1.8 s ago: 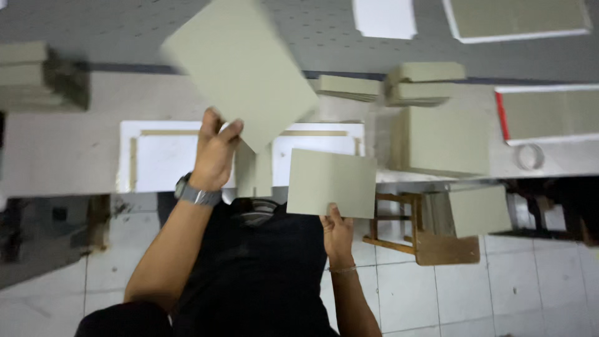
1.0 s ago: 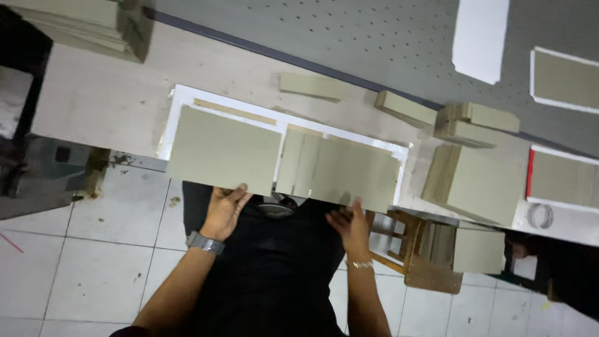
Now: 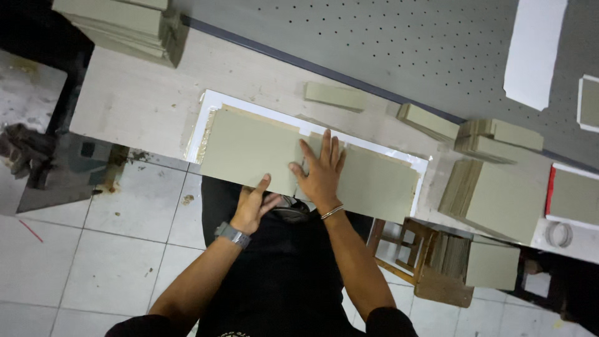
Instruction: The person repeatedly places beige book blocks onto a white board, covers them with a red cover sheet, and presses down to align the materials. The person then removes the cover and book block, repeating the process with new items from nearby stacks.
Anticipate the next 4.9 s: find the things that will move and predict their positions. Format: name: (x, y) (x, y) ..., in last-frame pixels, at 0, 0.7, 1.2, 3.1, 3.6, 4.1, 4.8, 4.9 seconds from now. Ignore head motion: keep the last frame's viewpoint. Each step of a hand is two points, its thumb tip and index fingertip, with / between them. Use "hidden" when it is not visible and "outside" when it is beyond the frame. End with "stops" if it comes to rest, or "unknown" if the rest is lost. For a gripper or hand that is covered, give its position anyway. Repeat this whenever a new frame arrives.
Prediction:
large beige board: (251, 153) (259, 150) (243, 141) (243, 141) hidden hidden hidden hidden
red cover sheet with white back: hidden hidden hidden (459, 45) (339, 183) (320, 178) (313, 173) (313, 175)
left hand: (270, 175)/(262, 184) (300, 151)/(298, 134) (300, 149)/(297, 133) (301, 85)/(270, 83) (222, 131)/(222, 119) (215, 128)/(220, 112) stops
right hand: (292, 164)/(304, 140) (349, 172)/(362, 155) (337, 145)/(358, 121) unknown

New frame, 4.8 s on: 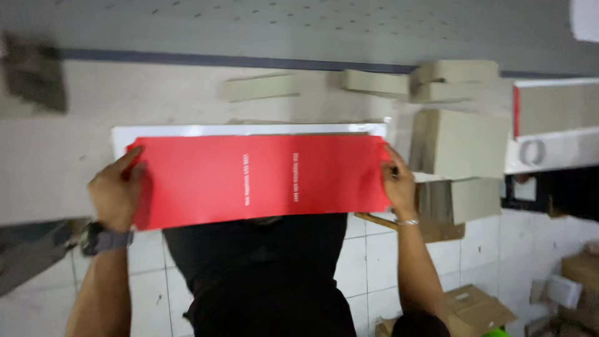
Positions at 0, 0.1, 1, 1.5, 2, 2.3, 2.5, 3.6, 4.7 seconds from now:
red cover sheet with white back: (267, 178) (268, 179) (272, 172) (271, 172) (271, 172) (271, 172) (271, 172) (270, 184) (375, 67)
left hand: (141, 165)/(140, 147) (142, 163)/(140, 147) (170, 159)/(147, 145) (173, 162)/(143, 143) (173, 163)/(142, 146) (174, 165)/(142, 147) (174, 165)/(142, 147) (161, 213)/(172, 194) (184, 40)/(167, 17)
right hand: (388, 165)/(386, 146) (385, 162)/(384, 143) (377, 152)/(384, 133) (187, 172)/(198, 138) (341, 158)/(366, 139) (239, 169)/(258, 139) (232, 173)/(251, 139) (358, 193)/(356, 179) (285, 94)/(285, 67)

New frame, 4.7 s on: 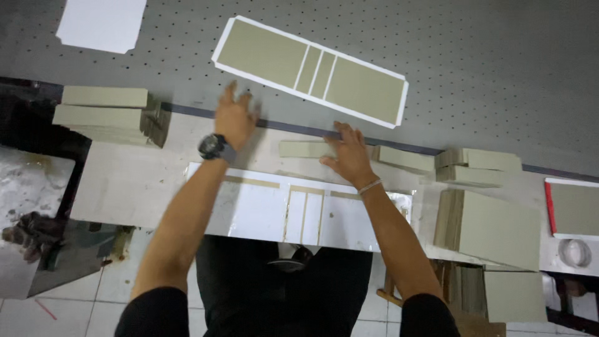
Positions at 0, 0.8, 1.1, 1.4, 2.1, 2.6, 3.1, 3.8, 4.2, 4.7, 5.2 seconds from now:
narrow beige spine strip: (307, 149) (365, 202) (353, 198) (346, 211) (314, 241) (309, 232) (310, 223) (317, 220) stops
narrow beige spine strip: hidden (316, 144) (307, 140) (311, 138) (292, 231) (292, 233) (293, 224) (300, 219) stops
large beige board: (500, 230) (500, 230) (500, 230) (500, 230) (500, 230) (500, 230) (500, 230) (500, 230) (500, 230) (562, 315) (458, 299)
large beige board: hidden hidden hidden hidden hidden hidden hidden hidden hidden (507, 231) (523, 220)
left hand: (257, 108)/(249, 92) (304, 151)/(304, 137) (298, 154)/(290, 138) (300, 145)/(300, 130) (291, 224)/(284, 228) (295, 228)/(284, 218) (297, 230)/(296, 198) (324, 225)/(330, 183) (427, 242)/(454, 208) (483, 255)/(497, 224) (489, 219)/(494, 219)
right hand: (324, 156)/(327, 135) (367, 213)/(368, 208) (352, 211)/(354, 209) (343, 224)/(343, 224) (318, 247)/(315, 252) (311, 243)/(313, 252) (308, 221)/(313, 202) (420, 243)/(440, 226) (492, 262)/(501, 237) outside (431, 330)/(432, 334)

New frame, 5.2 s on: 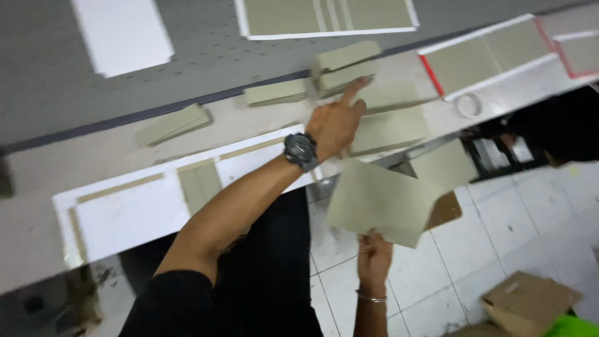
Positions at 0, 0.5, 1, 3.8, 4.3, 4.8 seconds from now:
large beige board: (382, 202) (281, 182) (278, 174) (246, 195) hidden hidden
large beige board: (379, 101) (111, 153) (134, 224) (117, 221) hidden hidden
red cover sheet with white back: (124, 36) (124, 36) (124, 36) (269, 102) (205, 211) (204, 208)
left hand: (352, 115)/(358, 113) (149, 203)/(125, 185) (174, 248)/(157, 242) (147, 163)/(143, 158) (81, 235)/(81, 214) (83, 229)/(87, 206)
right hand: (369, 241)/(371, 244) (290, 204)/(295, 198) (283, 196)/(289, 200) unknown

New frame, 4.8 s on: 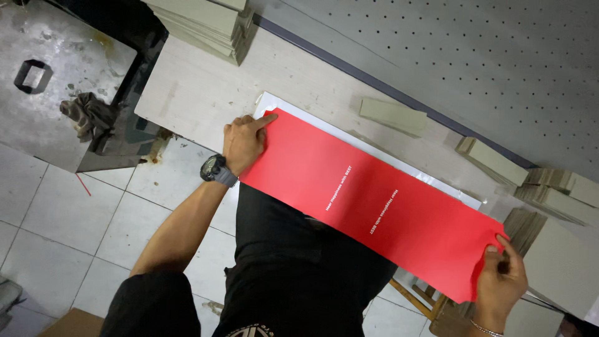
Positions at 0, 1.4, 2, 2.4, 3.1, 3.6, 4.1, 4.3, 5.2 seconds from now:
red cover sheet with white back: (363, 201) (350, 191) (361, 192) (359, 189) (359, 189) (359, 189) (354, 190) (356, 188) outside
left hand: (259, 131)/(275, 115) (254, 129)/(268, 112) (297, 138)/(281, 116) (290, 141)/(279, 115) (289, 141)/(276, 115) (288, 141)/(276, 114) (263, 188)/(277, 161) (256, 176)/(270, 159) (429, 53)/(421, 31)
right hand: (494, 251)/(498, 238) (467, 225)/(472, 212) (454, 206)/(504, 206) (293, 158)/(320, 135) (357, 184)/(389, 170) (331, 173)/(364, 155) (411, 254)/(443, 235) (436, 253)/(445, 242) outside

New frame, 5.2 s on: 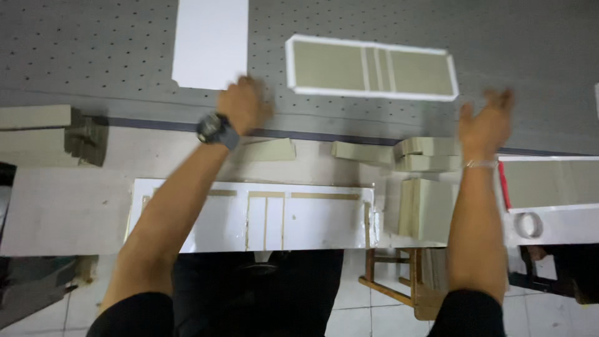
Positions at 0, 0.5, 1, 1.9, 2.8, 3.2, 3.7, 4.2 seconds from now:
narrow beige spine strip: (267, 150) (273, 150) (280, 174) (276, 238) (276, 228) (283, 233) stops
narrow beige spine strip: hidden hidden (278, 177) (255, 242) (257, 230) (264, 232) stops
large beige board: (447, 211) (447, 211) (447, 211) (447, 211) (447, 211) (447, 211) (447, 211) (506, 262)
left hand: (263, 97)/(247, 83) (264, 156)/(262, 142) (277, 185)/(277, 174) (254, 240)/(240, 241) (263, 244)/(259, 206) (305, 232)/(309, 198) (421, 249)/(443, 220) (447, 256)/(466, 224)
right hand: (470, 102)/(490, 91) (381, 192)/(390, 179) (292, 216)/(289, 206) (278, 261)/(282, 262) (271, 226)/(277, 207) (315, 233)/(336, 213) (453, 248)/(467, 228) (500, 290)/(510, 278)

